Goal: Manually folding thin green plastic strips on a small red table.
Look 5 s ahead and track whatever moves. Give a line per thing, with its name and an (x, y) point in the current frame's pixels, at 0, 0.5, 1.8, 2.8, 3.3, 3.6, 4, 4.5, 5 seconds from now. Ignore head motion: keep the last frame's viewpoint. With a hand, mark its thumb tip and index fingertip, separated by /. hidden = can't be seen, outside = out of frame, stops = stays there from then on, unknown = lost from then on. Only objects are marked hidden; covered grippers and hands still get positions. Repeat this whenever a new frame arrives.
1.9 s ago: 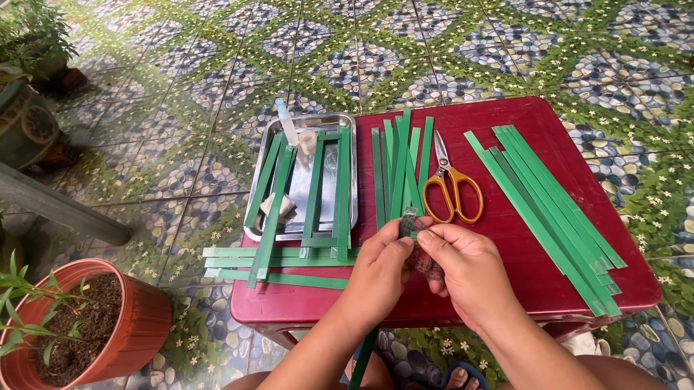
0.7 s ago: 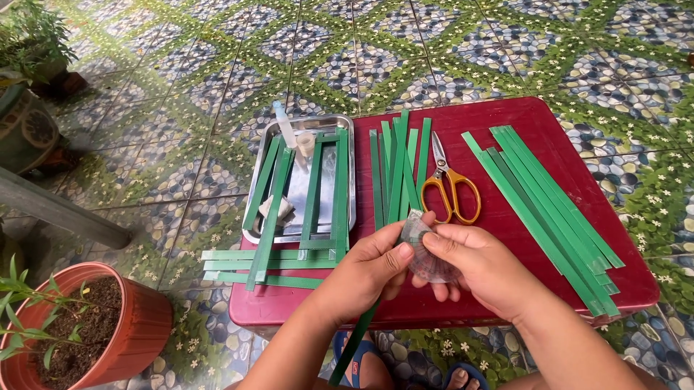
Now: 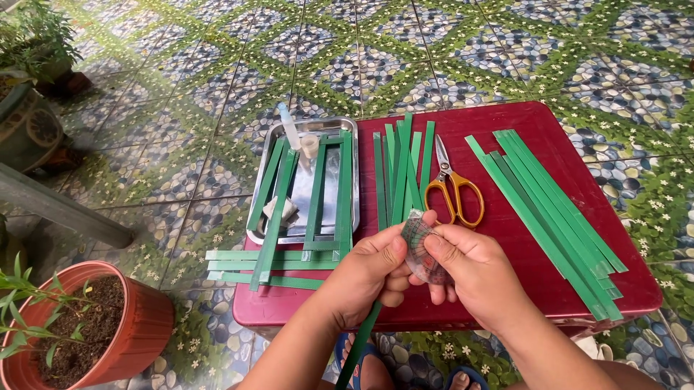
green plastic strip: (375, 307) (374, 308) (371, 308) (368, 306) (369, 308) (368, 308) (369, 308) (372, 309) (385, 294)
translucent plastic protractor: (426, 252) (425, 251) (425, 251) (424, 251) (425, 251) (424, 251) (425, 251) (425, 251) (481, 241)
piece of clear tape: (415, 216) (416, 217) (414, 217) (418, 216) (416, 216) (417, 217) (416, 217) (414, 216) (389, 202)
left hand: (404, 239)/(431, 217) (405, 235)/(431, 225) (405, 232)/(416, 245) (408, 243)/(406, 264) (410, 242)/(407, 258) (410, 240)/(402, 258) (409, 239)/(409, 255) (409, 237)/(399, 259) (393, 223)/(424, 224)
right hand: (428, 241)/(412, 249) (428, 241)/(413, 244) (428, 240)/(416, 257) (429, 239)/(415, 250) (430, 239)/(414, 250) (429, 239)/(416, 252) (430, 239)/(416, 248) (431, 237)/(418, 246) (494, 239)/(476, 241)

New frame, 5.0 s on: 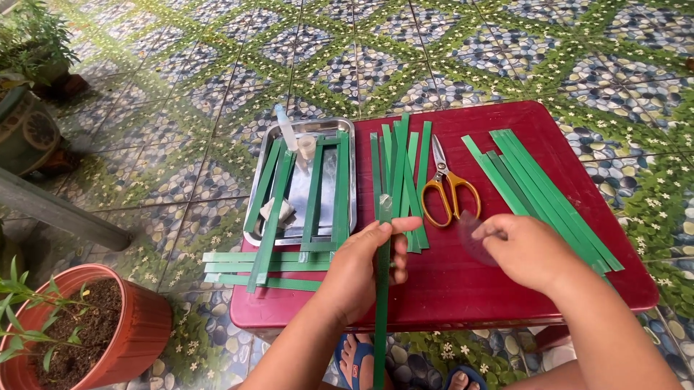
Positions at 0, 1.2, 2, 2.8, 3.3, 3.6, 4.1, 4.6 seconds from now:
green plastic strip: (382, 295) (445, 289) (453, 323) (452, 313) stops
translucent plastic protractor: (477, 241) (489, 251) stops
piece of clear tape: (385, 203) (377, 221) (379, 223) (389, 221) (387, 223) (386, 223) (386, 222) (393, 223)
left hand: (389, 224)/(420, 224) (372, 216)/(377, 217) (366, 219)/(371, 222) (383, 221)/(387, 225) (384, 223)/(386, 229) (384, 220)/(384, 236) (383, 222)/(384, 226) (375, 223)/(384, 224)
right hand: (491, 238)/(473, 240) (409, 254)/(421, 293) (405, 257)/(388, 273) (403, 252)/(422, 285) (406, 249)/(422, 296) (408, 249)/(383, 270) (412, 244)/(398, 272) (408, 250)/(407, 276)

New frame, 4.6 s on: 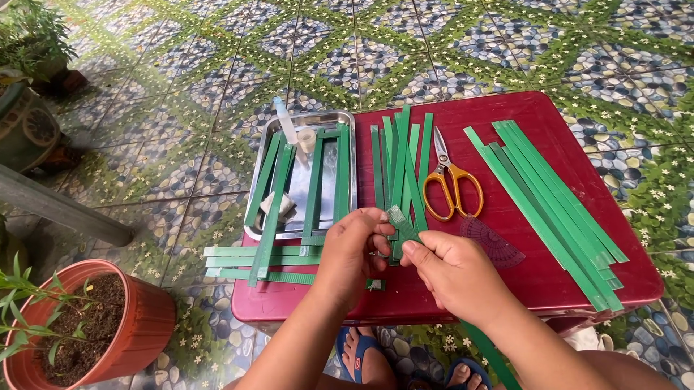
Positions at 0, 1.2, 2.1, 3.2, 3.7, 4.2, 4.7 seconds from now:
green plastic strip: (455, 310) (453, 309) (463, 311) (467, 310) (464, 308) (459, 293) (458, 284)
piece of clear tape: (395, 216) (391, 220) (393, 221) (400, 224) (397, 239) (376, 246) (382, 245)
left hand: (376, 215)/(385, 217) (388, 218)/(386, 235) (382, 220)/(388, 231) (389, 222)/(395, 237) (390, 222)/(394, 239) (379, 218)/(384, 235) (386, 229)/(386, 246)
right hand: (410, 243)/(408, 269) (415, 233)/(404, 260) (409, 239)/(402, 259) (417, 243)/(421, 263) (409, 256)/(421, 272) (403, 272)/(414, 278) (408, 265)/(409, 278)

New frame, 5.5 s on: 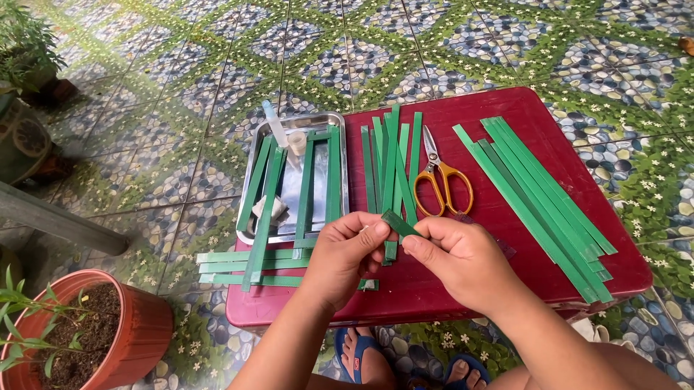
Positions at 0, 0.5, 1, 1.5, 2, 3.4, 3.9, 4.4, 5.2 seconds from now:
green plastic strip: (461, 282) (462, 300) (464, 276) (454, 287) (453, 286) (458, 268) (459, 272) (459, 271) (469, 299)
piece of clear tape: (383, 220) (388, 217) (392, 219) (361, 227) (372, 238) (358, 227) (383, 226) (376, 221) (364, 212)
left hand: (386, 226)/(392, 227) (386, 222)/(391, 225) (389, 225)/(393, 229) (383, 224)/(383, 230) (380, 223)/(382, 230) (384, 232)/(383, 237) (382, 224)/(371, 231) (381, 225)/(370, 233) (351, 205)/(363, 227)
right hand: (411, 239)/(411, 263) (415, 226)/(408, 250) (421, 228)/(417, 246) (405, 259)/(421, 270) (398, 265)/(410, 282) (409, 245)/(419, 247) (405, 241)/(420, 253) (404, 240)/(418, 250) (427, 224)/(421, 238)

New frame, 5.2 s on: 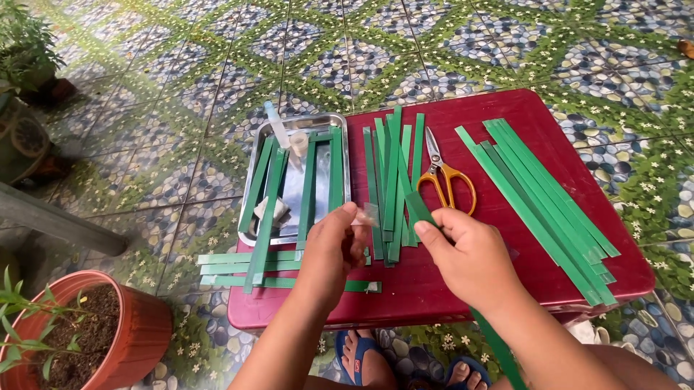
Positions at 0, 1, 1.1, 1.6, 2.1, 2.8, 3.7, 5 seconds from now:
green plastic strip: (471, 303) (461, 313) (468, 295) (466, 293) (471, 295) (458, 304) (517, 239) (502, 272)
piece of clear tape: (365, 216) (397, 233) (398, 234) (414, 224) hidden hidden hidden hidden
left hand: (353, 209)/(365, 231) (381, 233)/(392, 236) (371, 228)/(374, 234) (400, 231)/(409, 216) (381, 227)/(385, 223) (396, 238)/(404, 207) (429, 374)/(435, 371) outside
right hand: (428, 228)/(422, 241) (416, 225)/(408, 230) (446, 217)/(435, 219) (427, 219)/(418, 217) (424, 234)/(411, 225) (386, 260)/(392, 246) (500, 190)/(489, 187) (503, 200)/(469, 205)

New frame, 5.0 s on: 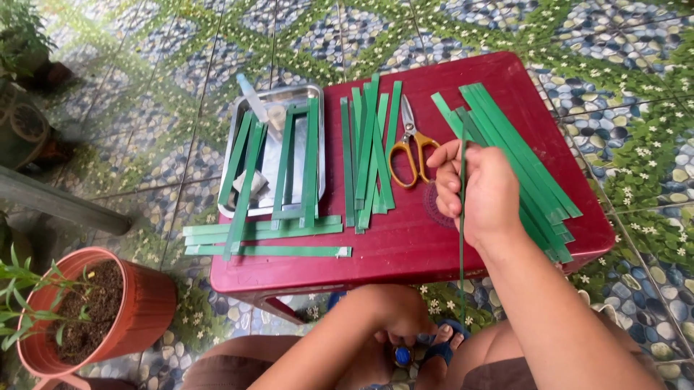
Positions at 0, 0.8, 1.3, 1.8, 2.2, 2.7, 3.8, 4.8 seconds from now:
green plastic strip: (462, 222) (401, 251) (409, 253) (403, 255) (401, 253) (398, 252) stops
left hand: (435, 334)/(420, 337) (355, 178)/(342, 186) (346, 171)/(357, 179) (359, 178)/(331, 206) (335, 167)/(346, 174) (335, 166)/(327, 178) (351, 174)/(325, 201) (319, 157)/(324, 188)
right hand: (466, 151)/(433, 157) (366, 202)/(373, 226) (370, 201)/(373, 224) (365, 202)/(361, 217) (361, 201)/(357, 225) (359, 201)/(357, 226) (361, 201)/(357, 225) (354, 207)/(352, 230)

